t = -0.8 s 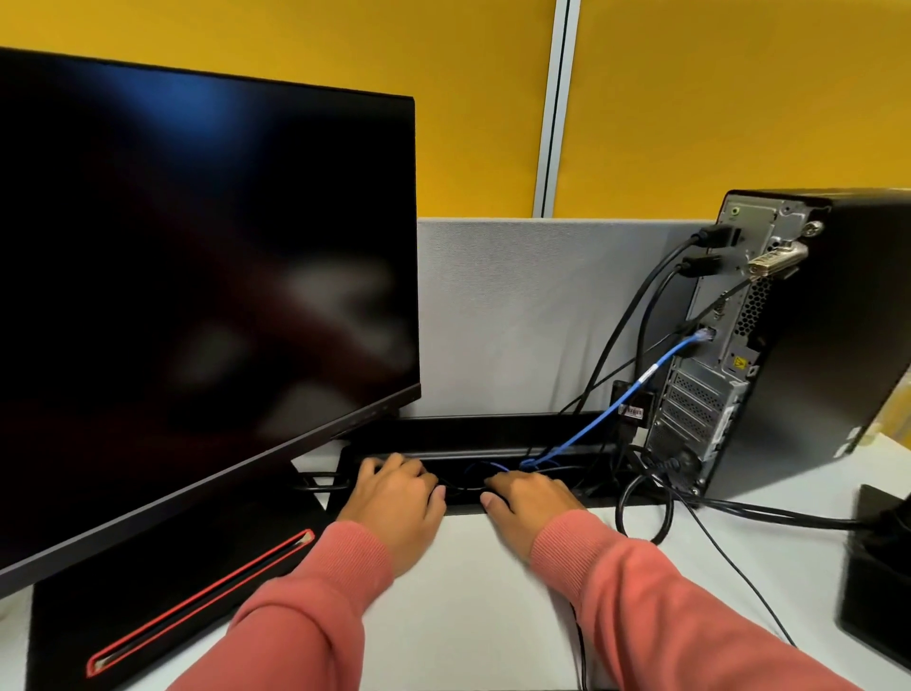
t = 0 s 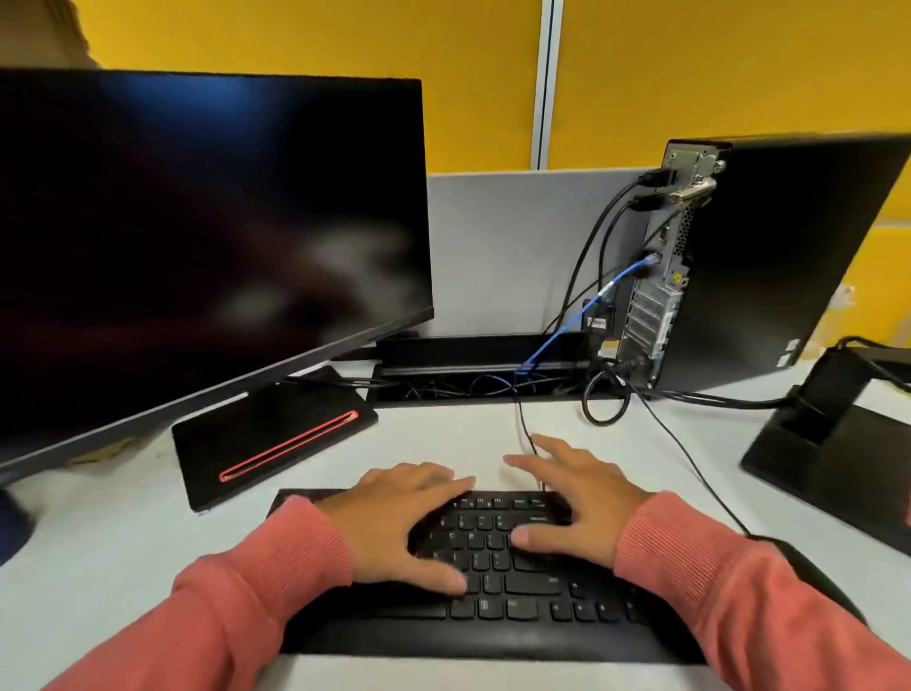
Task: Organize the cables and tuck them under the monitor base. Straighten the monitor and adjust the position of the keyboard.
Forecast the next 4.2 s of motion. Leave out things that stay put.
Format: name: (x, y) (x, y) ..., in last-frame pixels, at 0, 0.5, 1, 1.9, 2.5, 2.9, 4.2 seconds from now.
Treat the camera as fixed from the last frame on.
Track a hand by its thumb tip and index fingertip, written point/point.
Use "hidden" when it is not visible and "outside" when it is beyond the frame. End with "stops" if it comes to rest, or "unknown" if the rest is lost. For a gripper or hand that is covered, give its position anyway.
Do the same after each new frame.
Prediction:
black keyboard: (487, 574) (471, 576) (478, 540) (452, 531) stops
black monitor with red-trimmed base: (851, 435) (851, 435) (851, 435) (851, 435) (851, 435) outside (877, 267)
left hand: (462, 583)/(475, 473) (456, 650)/(494, 498) (478, 589)/(498, 469) (520, 443)/(514, 422) outside/(908, 352) outside (665, 273)/(685, 237)
right hand: (511, 537)/(505, 452) (564, 661)/(513, 482) (545, 590)/(520, 457) (574, 446)/(576, 441) unknown

